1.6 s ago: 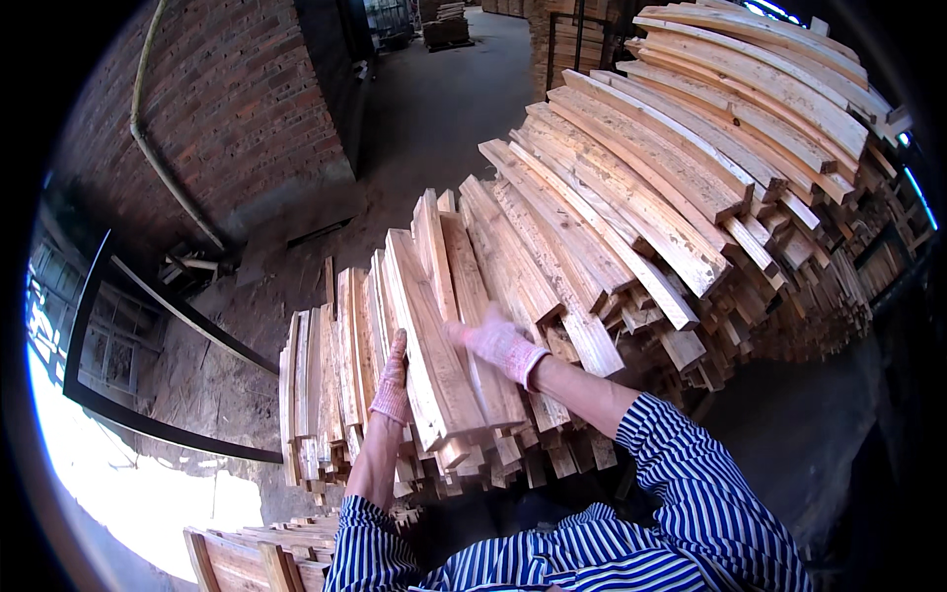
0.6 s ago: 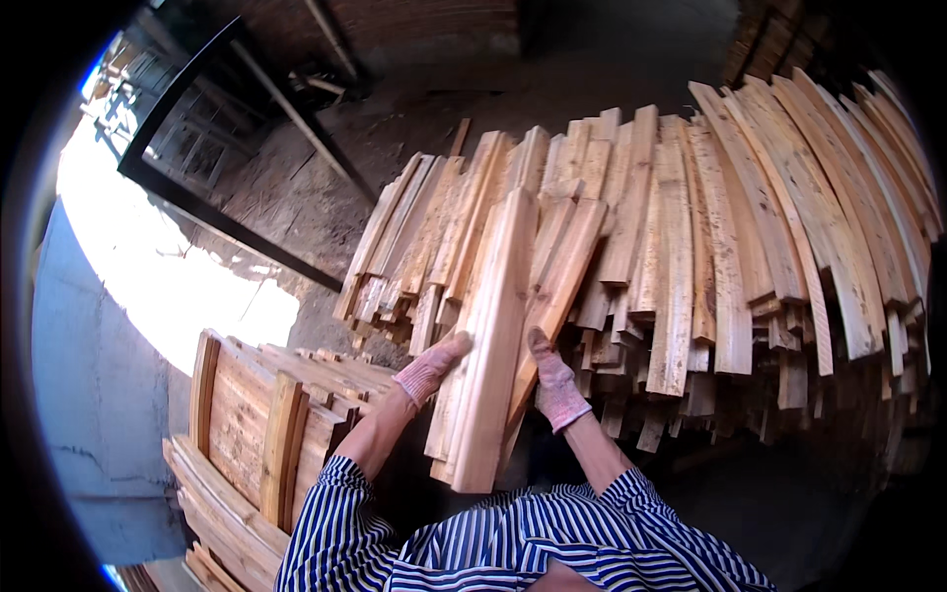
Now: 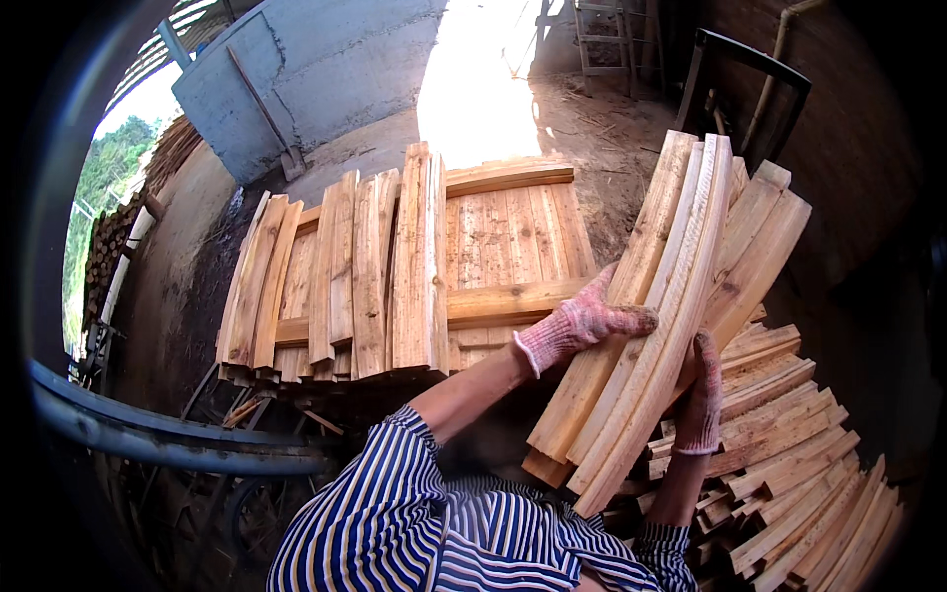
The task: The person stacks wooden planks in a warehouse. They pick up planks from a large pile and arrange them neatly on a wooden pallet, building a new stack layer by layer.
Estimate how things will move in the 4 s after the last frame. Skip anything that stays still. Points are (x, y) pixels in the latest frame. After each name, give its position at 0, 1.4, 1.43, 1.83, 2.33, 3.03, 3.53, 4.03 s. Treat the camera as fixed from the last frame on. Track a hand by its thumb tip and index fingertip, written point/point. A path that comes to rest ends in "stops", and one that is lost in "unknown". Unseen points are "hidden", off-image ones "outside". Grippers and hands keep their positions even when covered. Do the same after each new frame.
bundle of long wooden planks: (669, 303) hidden hidden hidden hidden hidden (372, 261) (372, 261)
bundle of mixed-length wooden planks: hidden hidden hidden (847, 558) (830, 524) (823, 503) (789, 488) (680, 386)
left hand: (645, 330)/(627, 264) (804, 425)/(805, 406) (823, 449)/(821, 436) (871, 530)/(848, 512) (843, 492)/(823, 504) (832, 463)/(824, 480) (798, 462)/(791, 467) (697, 327)/(700, 323)
right hand: (703, 338)/(680, 317) outside unknown

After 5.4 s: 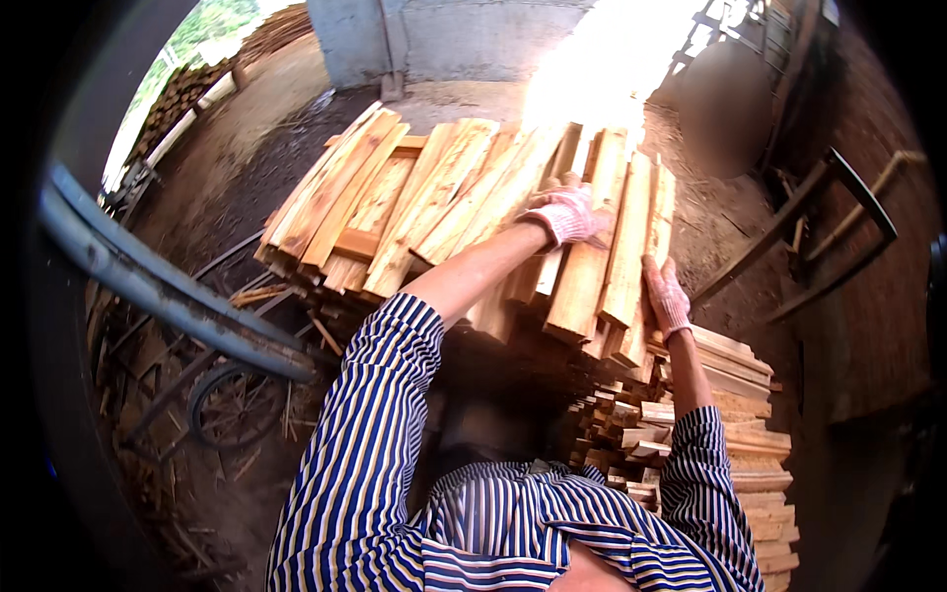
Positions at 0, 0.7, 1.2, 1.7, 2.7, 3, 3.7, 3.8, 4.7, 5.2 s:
bundle of mixed-length wooden planks: (607, 244) (557, 221) (565, 218) (578, 217) (524, 189) stops
narrow pale wooden planks: hidden hidden (243, 171) (323, 174) (293, 182) (294, 173) stops
pale knotted wooden plank: hidden hidden hidden hidden (259, 154) (259, 154) (259, 154) (272, 160) (307, 179) (315, 188)
wide golden wooden plank: hidden hidden (332, 183) (332, 183) (332, 183) (332, 183) (369, 192) stops
left hand: (618, 221)/(594, 184) (272, 301)/(274, 262) (253, 303)/(304, 235) (337, 160)/(332, 161) (333, 173)/(334, 173) (342, 163)/(330, 139) (362, 158)/(372, 167) (357, 157)/(371, 163) (374, 182)/(367, 167) (347, 156)/(352, 162)
right hand: (654, 260)/(666, 262) (619, 221)/(634, 200) (609, 228)/(639, 206) (608, 239)/(632, 204) (462, 147)/(483, 120) (368, 158)/(415, 149) (377, 174)/(402, 149) (358, 174)/(391, 151) (364, 187)/(386, 161) (346, 175)/(372, 164)

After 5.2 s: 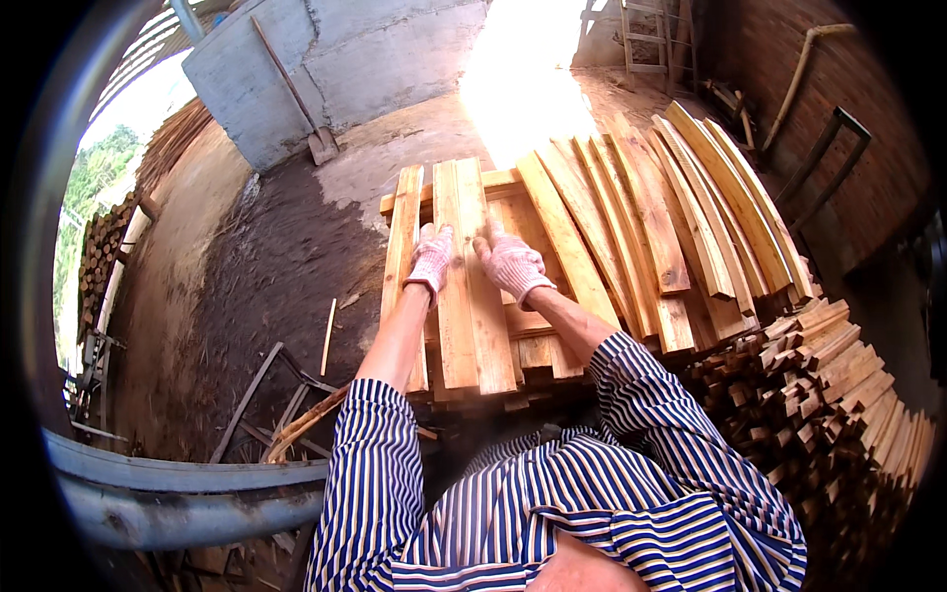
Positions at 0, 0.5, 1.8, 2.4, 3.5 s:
wide golden wooden plank: (570, 249) (546, 248) (501, 268) stops
reddish plank with dark knot: (651, 207) (651, 207) (644, 197) (608, 216) (534, 266)
slim yellowish wooden plank: hidden hidden (608, 231) (602, 245) (565, 272)
left hand: (435, 225)/(426, 233) (395, 265)/(399, 264) (409, 261)/(411, 259) stops
right hand: (471, 247)/(488, 222) (535, 245)/(539, 231) (629, 204)/(646, 180) (591, 242)/(604, 219) (568, 248)/(585, 230)

